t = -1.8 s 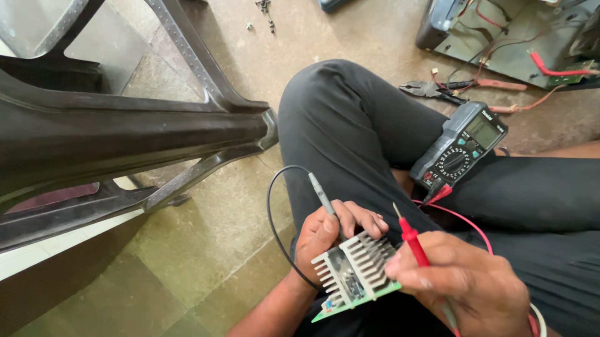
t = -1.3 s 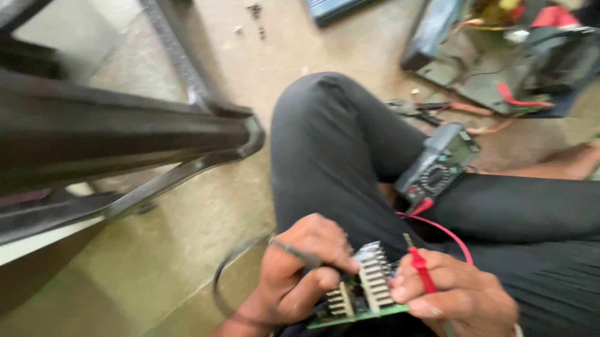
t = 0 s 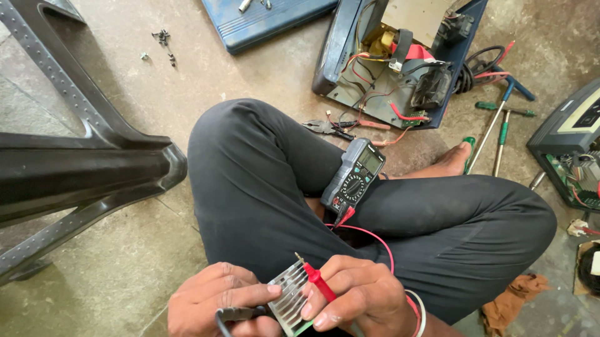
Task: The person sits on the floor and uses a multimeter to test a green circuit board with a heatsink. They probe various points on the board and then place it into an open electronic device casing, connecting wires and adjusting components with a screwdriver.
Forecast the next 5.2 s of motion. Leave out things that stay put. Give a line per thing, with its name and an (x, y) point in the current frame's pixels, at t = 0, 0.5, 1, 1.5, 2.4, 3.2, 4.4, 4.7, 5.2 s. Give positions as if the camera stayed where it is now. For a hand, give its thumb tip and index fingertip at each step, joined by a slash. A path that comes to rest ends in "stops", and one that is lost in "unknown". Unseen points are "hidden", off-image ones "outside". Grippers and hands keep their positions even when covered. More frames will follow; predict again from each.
green circuit board with heatsinks: (292, 300) (289, 301) (277, 299) (263, 305) (274, 285) (270, 288) (245, 282) (242, 284) (256, 277)
red multimeter probe: (324, 287) (324, 285) (319, 274) (323, 273) (324, 263) (320, 263) (337, 218) (322, 246) (295, 298)
black and grey multimeter probe: (242, 313) (244, 312) (262, 270) (251, 271) (246, 287) (249, 273) (229, 227) (226, 222) (229, 218)
left hand: (276, 312)/(270, 284) (264, 317)/(276, 275) (261, 295)/(265, 272) (248, 302)/(244, 283) (255, 308)/(238, 284) (254, 296)/(244, 275) (231, 264)/(226, 248) (229, 258)/(224, 243) (232, 256)/(226, 242)
right hand: (322, 314)/(323, 321) (319, 311)/(321, 316) (330, 309)/(322, 306) (334, 313)/(323, 303) (329, 302)/(320, 290) (325, 301)/(318, 291) (340, 240)/(340, 231) (406, 268)/(399, 261) (289, 293)/(301, 289)

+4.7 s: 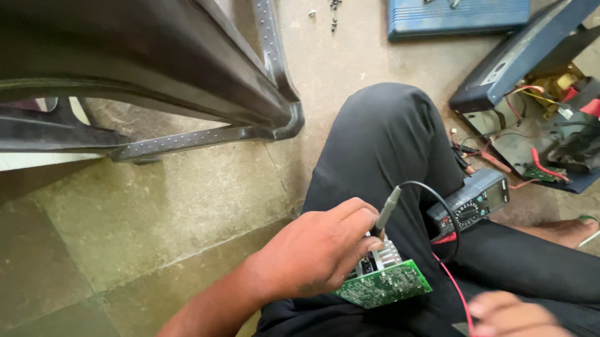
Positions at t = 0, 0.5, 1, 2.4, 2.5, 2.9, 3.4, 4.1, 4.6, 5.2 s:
green circuit board with heatsinks: (382, 276) (379, 275) (377, 276) (383, 270) (384, 271) (387, 270) (394, 276) (404, 282) (406, 290) (404, 289)
red multimeter probe: (443, 277) (401, 312) (395, 310) (397, 312) (398, 312) (399, 313) (416, 320) (423, 326) (419, 330) (414, 329)
black and grey multimeter probe: (385, 214) (386, 211) (386, 213) (384, 215) (383, 214) (375, 211) (371, 213) (386, 223) (396, 226) (395, 225)
left hand: (378, 247)/(372, 231) (378, 246)/(372, 231) (378, 247)/(373, 232) (379, 242)/(384, 232) (379, 242)/(385, 233) (372, 240)/(380, 233) (372, 240)/(374, 235) (385, 246)/(391, 242) (393, 254)/(399, 249) (391, 254)/(399, 250)
right hand: outside/(504, 331) (392, 304)/(413, 307) (390, 302)/(407, 306) (381, 305)/(402, 307) (382, 306)/(402, 307) (383, 304)/(405, 308) (400, 312)/(425, 319) (403, 321)/(431, 326) (400, 325)/(429, 331) (395, 322)/(422, 327)

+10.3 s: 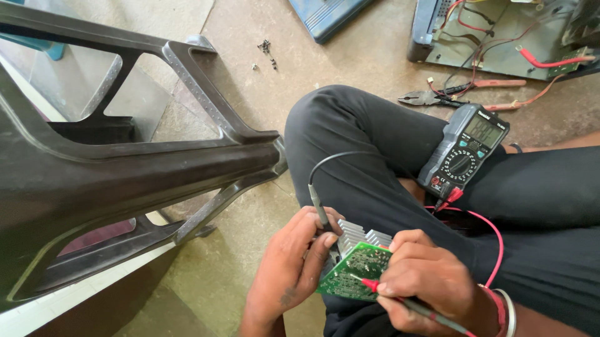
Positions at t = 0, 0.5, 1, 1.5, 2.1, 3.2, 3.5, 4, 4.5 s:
green circuit board with heatsinks: (356, 262) (367, 271) (391, 269) (398, 268) (409, 269) (434, 258) (438, 256) (440, 256) (432, 261)
red multimeter probe: (392, 295) (433, 274) (465, 261) (481, 265) hidden hidden hidden hidden (535, 251)
black and grey multimeter probe: (320, 209) (338, 240) (347, 250) (341, 207) (346, 215) (358, 248) (357, 248) (356, 255) (357, 244)
left hand: (331, 236)/(333, 228) (340, 269)/(337, 249) (341, 272)/(340, 256) (346, 239)/(353, 231) (350, 249)/(358, 238) (355, 264)/(351, 250) (355, 265)/(350, 248) (355, 269)/(351, 252) (356, 263)/(353, 245)
right hand: (380, 294)/(388, 290) (437, 289)/(432, 277) (481, 274)/(471, 267) (505, 270)/(490, 266) (523, 263)/(505, 267) (555, 263)/(537, 260) (558, 253)/(543, 254) (544, 251)/(541, 246) (551, 261)/(527, 250)

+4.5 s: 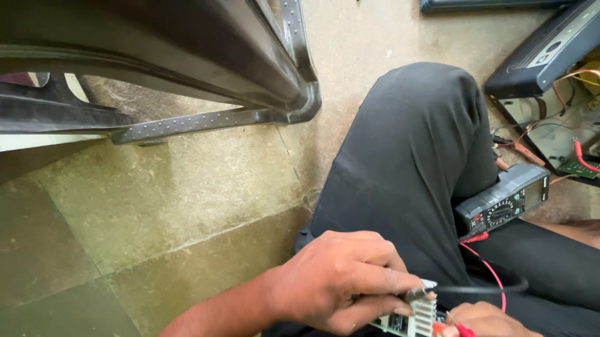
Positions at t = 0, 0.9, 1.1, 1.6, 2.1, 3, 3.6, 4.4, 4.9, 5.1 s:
green circuit board with heatsinks: (414, 316) (387, 305) (385, 306) (383, 309) (387, 304) (392, 305) stops
red multimeter probe: (464, 330) outside outside outside outside stops
black and grey multimeter probe: (414, 294) (388, 240) (385, 241) (383, 243) (379, 239) (379, 240) (383, 242) stops
left hand: (399, 311)/(413, 294) (390, 275)/(403, 257) (387, 276)/(401, 258) (384, 278)/(399, 260) (379, 273)/(395, 255) (382, 272)/(396, 256) (387, 275)/(399, 260) (383, 276)/(396, 259) (388, 277)/(400, 261) (389, 278)/(399, 261)
right hand: outside/(462, 328) outside outside outside outside outside outside outside outside outside

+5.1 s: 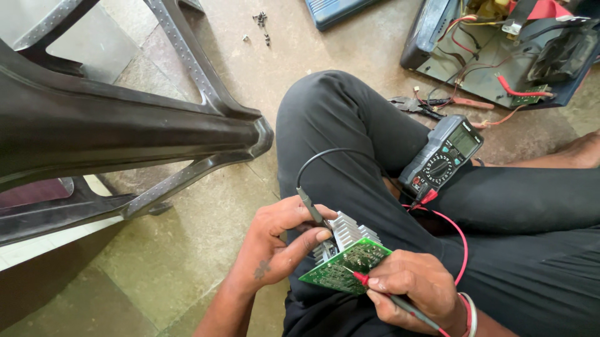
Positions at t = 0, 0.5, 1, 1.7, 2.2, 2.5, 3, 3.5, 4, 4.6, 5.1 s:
green circuit board with heatsinks: (346, 256) (346, 256) (349, 257) (363, 259) (347, 253) (355, 249) (359, 244) stops
red multimeter probe: (382, 292) (382, 292) (418, 281) (463, 280) (489, 280) (502, 279) (518, 259) (514, 261) (481, 259) (451, 259) (423, 269)
black and grey multimeter probe: (311, 208) (309, 208) (308, 208) (324, 220) (319, 225) (326, 217) (321, 211) (317, 210) (317, 205) (312, 206) (309, 199)
left hand: (327, 232)/(330, 216) (326, 234)/(330, 215) (324, 233)/(328, 216) (339, 247)/(341, 228) (337, 249)/(328, 238) (344, 235)/(336, 223) (341, 228)/(337, 211) (339, 225)/(336, 210) (337, 220)/(336, 205) (334, 218)/(333, 204) (330, 214)/(330, 198)
right hand: (371, 289)/(376, 282) (371, 286)/(376, 282) (404, 277)/(411, 265) (465, 327)/(465, 316) (505, 306)/(504, 301) (514, 288)/(511, 284) (514, 269)/(515, 263) (522, 266)/(516, 261) (483, 275)/(493, 259) (454, 265)/(467, 254) (419, 264)/(429, 258)

